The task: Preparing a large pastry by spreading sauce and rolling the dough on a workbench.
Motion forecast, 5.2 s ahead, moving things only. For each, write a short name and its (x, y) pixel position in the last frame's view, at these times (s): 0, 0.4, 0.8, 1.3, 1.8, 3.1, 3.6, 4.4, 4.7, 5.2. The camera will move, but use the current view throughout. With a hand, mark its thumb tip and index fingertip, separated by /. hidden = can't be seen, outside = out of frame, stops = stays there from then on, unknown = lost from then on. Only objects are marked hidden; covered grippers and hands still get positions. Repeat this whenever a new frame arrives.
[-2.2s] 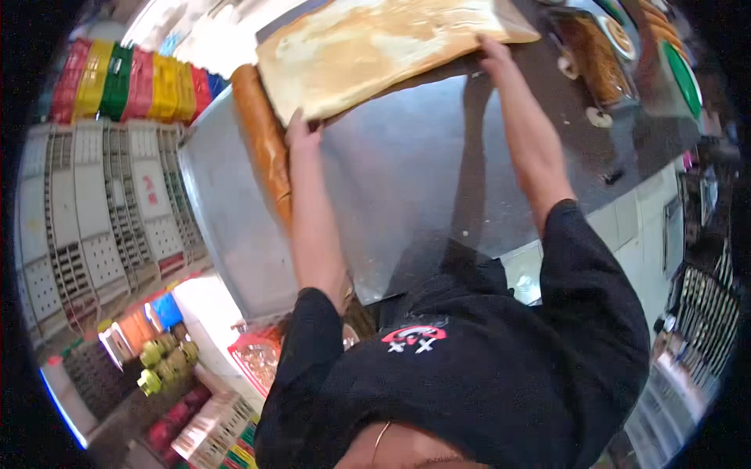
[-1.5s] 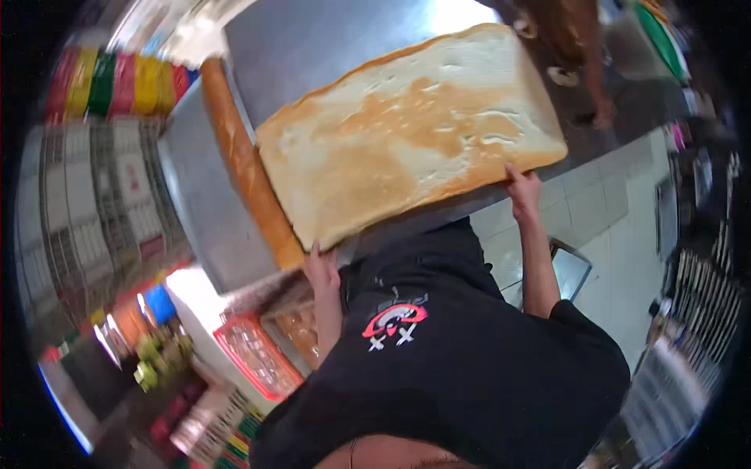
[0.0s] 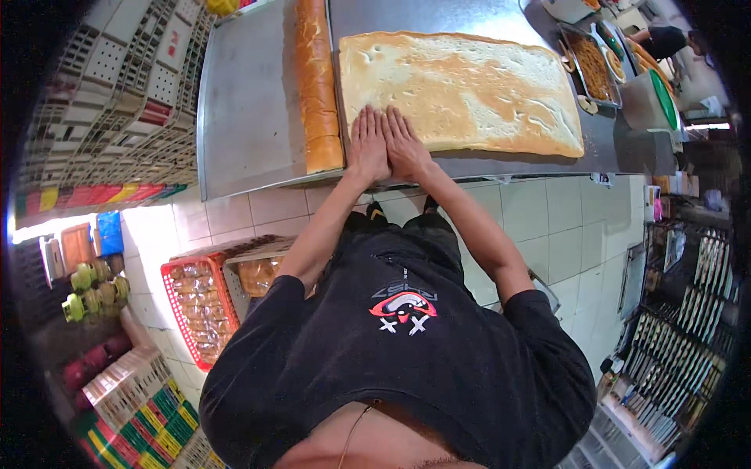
white bucket of orange sauce: (570, 8) (570, 8) (570, 8) (570, 8) outside (627, 138) (620, 141) stops
green spatula: hidden hidden hidden hidden hidden (628, 147) hidden hidden (636, 157) (638, 160)
left hand: (388, 152)/(378, 114) (386, 151)/(377, 116) (455, 167)/(460, 128) (506, 153)/(508, 126) (492, 159)/(483, 135) (576, 140)/(582, 120) (530, 154)/(532, 132) unknown
right hand: (386, 148)/(384, 116) (399, 157)/(406, 116) (535, 171)/(550, 159) (575, 45)/(570, 49) (589, 5)/(576, 8) (649, 145)/(644, 144) (614, 148)/(611, 146) (636, 153)/(636, 161) (640, 165)/(640, 173) (638, 162)/(637, 169)

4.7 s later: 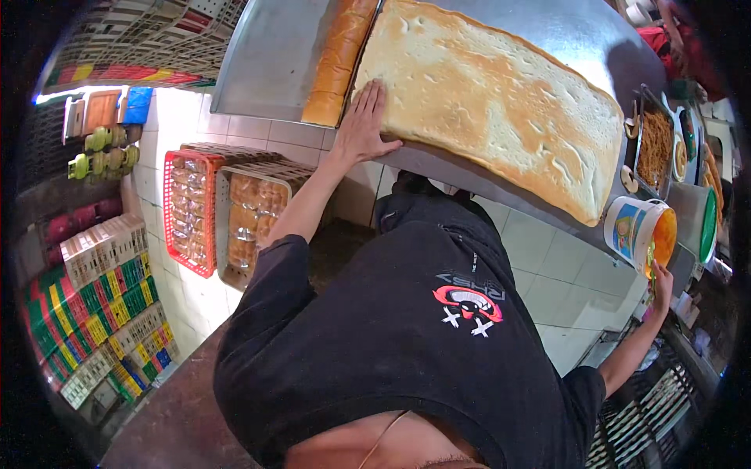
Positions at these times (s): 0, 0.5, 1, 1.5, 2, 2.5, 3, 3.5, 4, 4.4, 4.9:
green spatula: (649, 258) (649, 263) (650, 265) (651, 276) (607, 212) (462, 110) (445, 136) (437, 141) (453, 105) (476, 118) (562, 199)
right hand: (649, 269)/(644, 275) (648, 266)/(642, 271) (653, 265)/(647, 268) (649, 277)/(645, 275) (607, 228)/(606, 223) (475, 121)/(477, 117) (469, 140)/(467, 137) (464, 142)/(460, 138) (473, 121)/(467, 117) (482, 149)/(475, 143) (577, 229)/(572, 213)

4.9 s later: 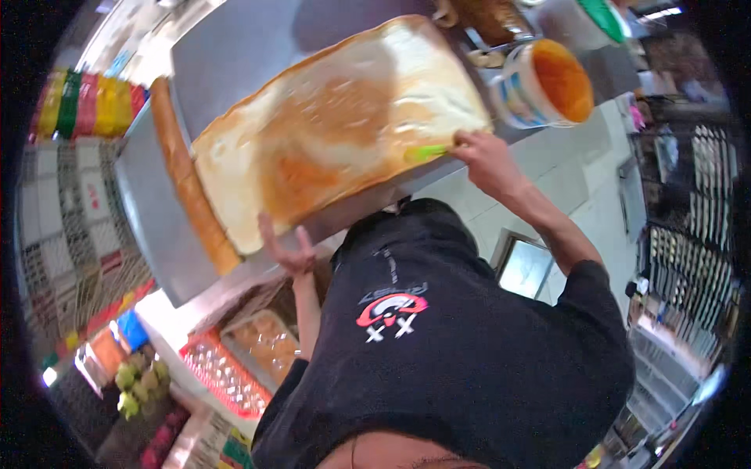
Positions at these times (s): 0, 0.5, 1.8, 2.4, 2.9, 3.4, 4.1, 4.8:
green spatula: (432, 151) hidden (452, 112) (322, 162) (312, 184) (358, 173) (454, 159) (577, 120)
left hand: (298, 229)/(268, 214) (317, 221)/(290, 210) (252, 271)/(229, 262) (248, 280)/(226, 271) (251, 276)/(228, 266) (252, 271)/(231, 259) unknown
right hand: (469, 160)/(452, 152) (550, 76)/(546, 68) (453, 130)/(451, 121) (351, 173)/(340, 165) (341, 177)/(327, 176) (389, 193)/(379, 180) (471, 167)/(474, 171) (591, 142)/(594, 141)

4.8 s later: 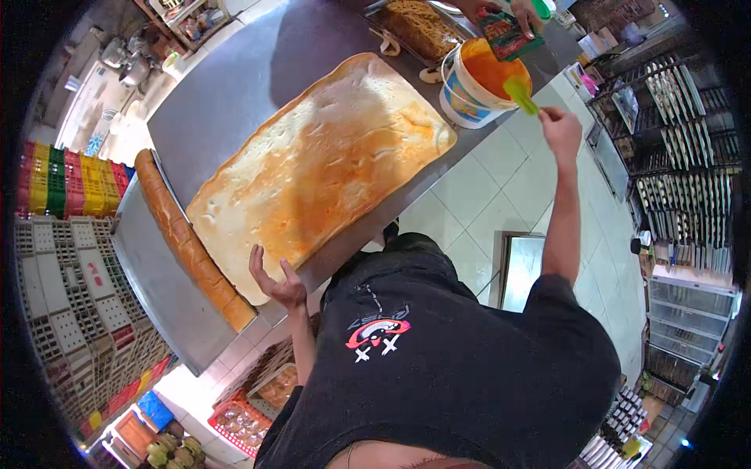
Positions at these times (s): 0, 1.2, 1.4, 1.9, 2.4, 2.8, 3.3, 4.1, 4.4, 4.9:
green spatula: (524, 100) (520, 104) (499, 102) (421, 143) (313, 220) (419, 119) (440, 130) (411, 123) (309, 213) (435, 140)
left hand: (282, 262)/(259, 249) (287, 266)/(266, 253) (282, 272)/(261, 258) (278, 289)/(256, 276) unknown
right hand: (542, 114)/(545, 112) (531, 110)/(529, 106) (510, 113)/(509, 109) (435, 167)/(430, 155) (341, 233)/(332, 223) (426, 134)/(424, 126) (462, 147)/(456, 141) (422, 139)/(419, 129) (337, 224)/(327, 215) (450, 161)/(448, 155)

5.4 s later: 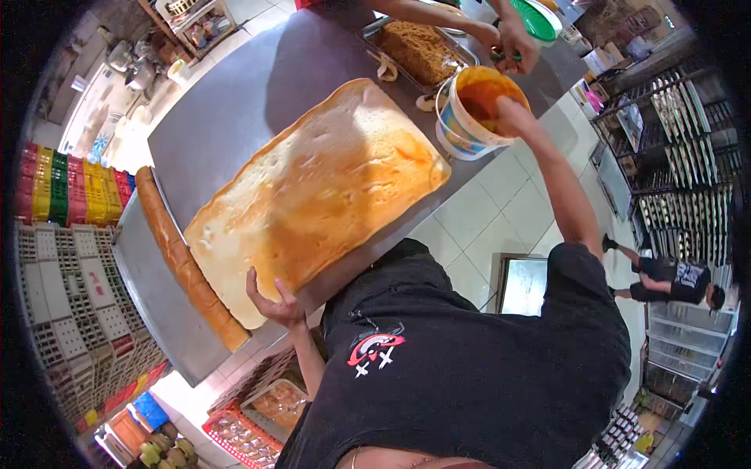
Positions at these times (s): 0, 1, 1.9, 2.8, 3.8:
green spatula: (489, 122) (430, 106) (391, 107) (280, 165) (495, 120)
left hand: (274, 284)/(252, 272) (261, 273)/(239, 261) (250, 293)/(227, 283) (243, 304)/(219, 298) (267, 268)/(245, 253)
right hand: (517, 113)/(518, 110) (447, 119)/(444, 119) (409, 112)/(409, 110) (299, 163)/(294, 159) (509, 117)/(514, 113)

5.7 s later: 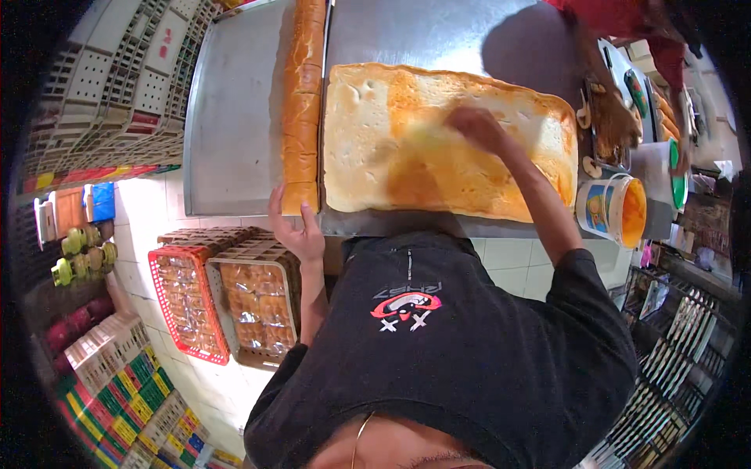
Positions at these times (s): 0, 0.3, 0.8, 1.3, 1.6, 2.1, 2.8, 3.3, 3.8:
green spatula: (431, 135) (425, 147) (510, 145) (546, 176) (517, 147) (410, 91) (503, 181) (622, 220) (622, 220)
right hand: (454, 131)/(444, 129) (461, 138)/(450, 134) (527, 163)/(528, 166) (559, 186)/(558, 184) (543, 165)/(544, 160) (430, 108)/(431, 104) (537, 203)/(530, 192) (647, 248)/(644, 248) (629, 232)/(626, 224)

